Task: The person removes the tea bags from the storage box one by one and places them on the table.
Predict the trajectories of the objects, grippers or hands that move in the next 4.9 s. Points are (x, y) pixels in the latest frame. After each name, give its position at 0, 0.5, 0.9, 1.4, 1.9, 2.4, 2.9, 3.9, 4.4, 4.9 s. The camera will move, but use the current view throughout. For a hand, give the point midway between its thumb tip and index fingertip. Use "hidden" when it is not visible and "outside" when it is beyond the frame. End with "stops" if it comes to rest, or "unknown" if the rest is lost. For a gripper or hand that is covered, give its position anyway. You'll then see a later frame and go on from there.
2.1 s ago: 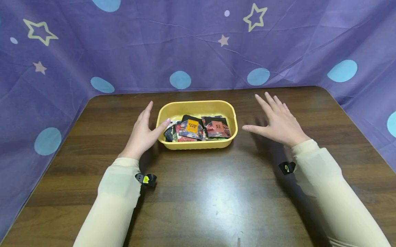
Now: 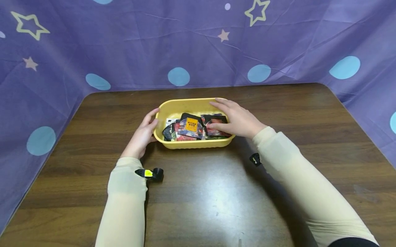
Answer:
red-label tea bag: (216, 125) (216, 125) (214, 125) (213, 125) (213, 124) (213, 125) (214, 125) (215, 123) (211, 114) (214, 113)
right hand: (205, 115) (205, 118) (209, 125) (208, 123) (208, 122) (209, 120) (208, 124) (212, 116) (214, 111) (219, 112)

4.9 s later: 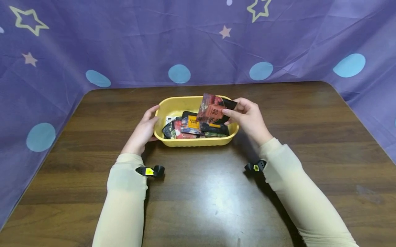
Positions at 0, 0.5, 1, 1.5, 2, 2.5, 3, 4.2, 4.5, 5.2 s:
red-label tea bag: (215, 110) (216, 115) (208, 126) (203, 143) (199, 153) (199, 161) (200, 167) stops
right hand: (220, 110) (223, 115) (214, 122) (207, 135) (210, 149) (206, 159) (206, 166) (210, 167) (209, 167) (207, 146)

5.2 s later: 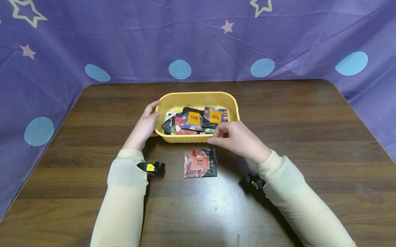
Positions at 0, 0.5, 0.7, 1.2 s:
right hand: (207, 142) (205, 128) (205, 123) (206, 117)

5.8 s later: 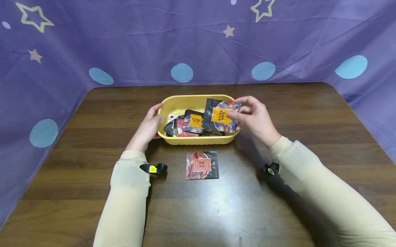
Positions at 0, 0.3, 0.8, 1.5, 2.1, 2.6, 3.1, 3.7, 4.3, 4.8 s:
orange-label tea bag: (222, 116) (222, 124) (225, 141) (227, 160) (227, 162) stops
right hand: (227, 109) (227, 117) (230, 134) (230, 151) (229, 153) stops

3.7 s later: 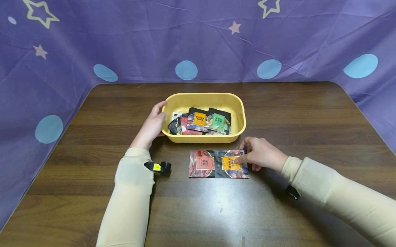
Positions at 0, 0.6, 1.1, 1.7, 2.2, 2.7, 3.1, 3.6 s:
right hand: (234, 156) (233, 156) (232, 154) (232, 148) (220, 130) (216, 120) (214, 117) (209, 119)

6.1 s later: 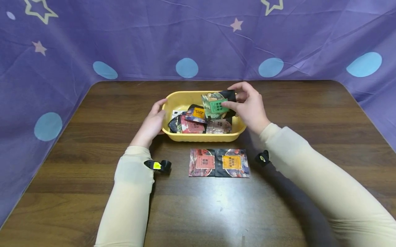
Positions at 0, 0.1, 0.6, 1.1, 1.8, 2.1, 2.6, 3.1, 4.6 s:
green-label tea bag: (219, 106) (221, 107) (234, 111) (251, 128) (264, 149) (265, 155) (268, 159) (267, 163) (264, 163)
right hand: (221, 96) (224, 97) (239, 103) (252, 118) (263, 140) (265, 145) (268, 149) (266, 154) (263, 155)

